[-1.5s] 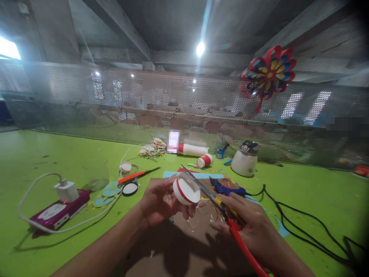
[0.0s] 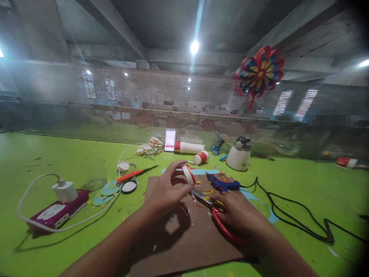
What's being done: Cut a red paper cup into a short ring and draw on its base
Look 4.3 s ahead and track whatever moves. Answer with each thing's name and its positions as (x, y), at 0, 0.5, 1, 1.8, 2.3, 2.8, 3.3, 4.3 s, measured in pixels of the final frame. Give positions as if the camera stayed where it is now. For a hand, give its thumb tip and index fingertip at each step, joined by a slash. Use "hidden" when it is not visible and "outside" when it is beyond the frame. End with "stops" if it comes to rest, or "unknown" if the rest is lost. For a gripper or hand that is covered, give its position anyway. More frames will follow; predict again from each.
red and white paper cup ring: (189, 175) (198, 185) (203, 184) (195, 183) (200, 189) (200, 192) (203, 186) (200, 189)
red and yellow handled scissors: (212, 205) (221, 216) stops
left hand: (196, 186)/(188, 164) (194, 194)/(201, 171) (197, 190)/(198, 172) (202, 194)/(191, 167) (203, 202)/(201, 174) (203, 206)/(200, 181) (199, 194)/(192, 167) (205, 200)/(204, 184)
right hand: (218, 209)/(211, 202) (201, 196)/(201, 193) (209, 193)/(205, 189) (210, 185)/(206, 185) (208, 189)/(207, 199) (208, 192)/(206, 200) (207, 193)/(205, 195) (211, 186)/(205, 196)

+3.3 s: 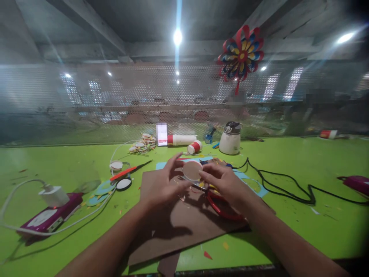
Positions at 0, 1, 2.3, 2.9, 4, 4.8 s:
red and white paper cup ring: (193, 170) (191, 173) (182, 172) (185, 170) (164, 163) (163, 158)
red and yellow handled scissors: (213, 197) (213, 197) (213, 197) (213, 197) (213, 197) (205, 190)
left hand: (189, 177)/(182, 154) (195, 182)/(194, 169) (191, 178)/(191, 166) (191, 182)/(184, 161) (159, 156)/(166, 160) (159, 155)/(161, 156)
right hand: (197, 176)/(196, 178) (200, 168)/(197, 180) (193, 175)/(194, 190) (192, 180)/(196, 193) (197, 175)/(201, 185) (220, 198)/(203, 184)

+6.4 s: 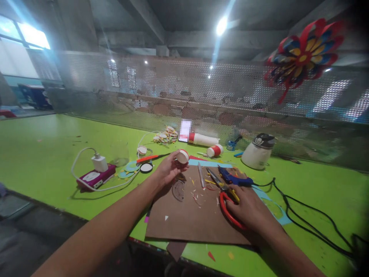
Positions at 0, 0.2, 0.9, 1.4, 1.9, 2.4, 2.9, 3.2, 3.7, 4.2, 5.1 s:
red and white paper cup ring: (183, 157) (185, 158) (207, 188) (246, 194) (277, 203) (226, 237) (193, 208) (193, 208) (194, 207) (196, 206) (193, 204)
silver-white pen: (201, 176) (201, 176) (201, 176) (201, 176) (201, 176) (201, 176) (201, 176) (201, 176) (201, 176) (201, 176) (239, 169)
left hand: (180, 152)/(185, 156) (181, 152)/(188, 159) (218, 180)/(215, 189) (224, 250)/(207, 208) outside outside/(200, 247) outside/(191, 231) (178, 257)/(188, 235) (195, 232)/(205, 192) (198, 222)/(205, 197) (193, 223)/(201, 193)
right hand: (229, 198)/(227, 188) (228, 195)/(230, 188) (211, 187)/(207, 175) (252, 190)/(247, 183) (288, 202)/(282, 192) (230, 233)/(222, 216) (196, 204)/(193, 203) (205, 197)/(202, 194) (212, 204)/(206, 196) (212, 171)/(206, 170) (229, 166)/(226, 166)

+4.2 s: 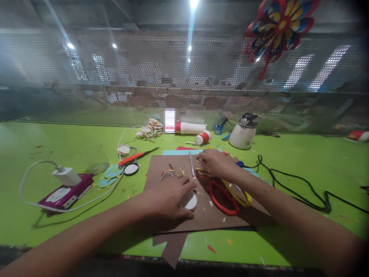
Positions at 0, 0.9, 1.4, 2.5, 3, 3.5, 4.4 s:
silver-white pen: (192, 165) (229, 154) (234, 159) hidden hidden (236, 177) (208, 224)
left hand: (193, 218)/(198, 190) (188, 221)/(193, 186) (188, 218)/(192, 190) (187, 210)/(191, 191) (186, 210)/(190, 187) (171, 162)/(168, 161) (179, 262)/(178, 215)
right hand: (202, 161)/(196, 160) (219, 153)/(216, 154) (224, 152)/(225, 163) unknown

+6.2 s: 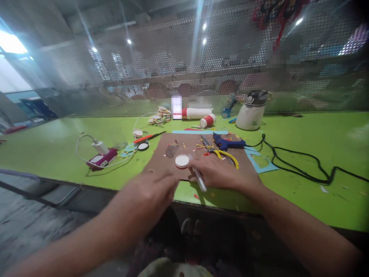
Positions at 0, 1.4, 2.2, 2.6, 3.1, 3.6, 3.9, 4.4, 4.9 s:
silver-white pen: (199, 178) (202, 162) (201, 163) (195, 164) (198, 164) (198, 166) (197, 165) (202, 164) (197, 163)
right hand: (193, 176)/(191, 170) (190, 157)/(185, 156) (189, 160)/(183, 156) (187, 163)/(180, 160) (188, 162)/(182, 160) (189, 164)/(181, 159) (188, 165)/(180, 160) (191, 162)/(184, 157) (190, 162)/(182, 157)

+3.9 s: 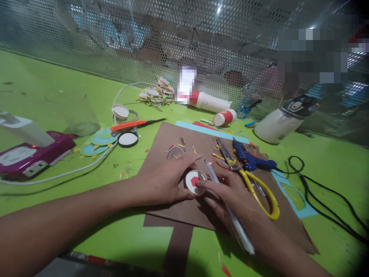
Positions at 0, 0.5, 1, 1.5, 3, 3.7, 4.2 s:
silver-white pen: (230, 208) (239, 208) (234, 208) (237, 207) (230, 207) (246, 198) (244, 200)
left hand: (198, 194)/(206, 163) (197, 194)/(203, 156) (197, 195)/(203, 156) (197, 195)/(203, 157) (198, 196)/(206, 158) (197, 195)/(203, 156) (198, 194)/(204, 156)
right hand: (209, 197)/(196, 186) (213, 192)/(204, 181) (214, 195)/(202, 183) (214, 195)/(204, 183) (209, 197)/(198, 184) (225, 184)/(217, 176) (223, 186)/(214, 178)

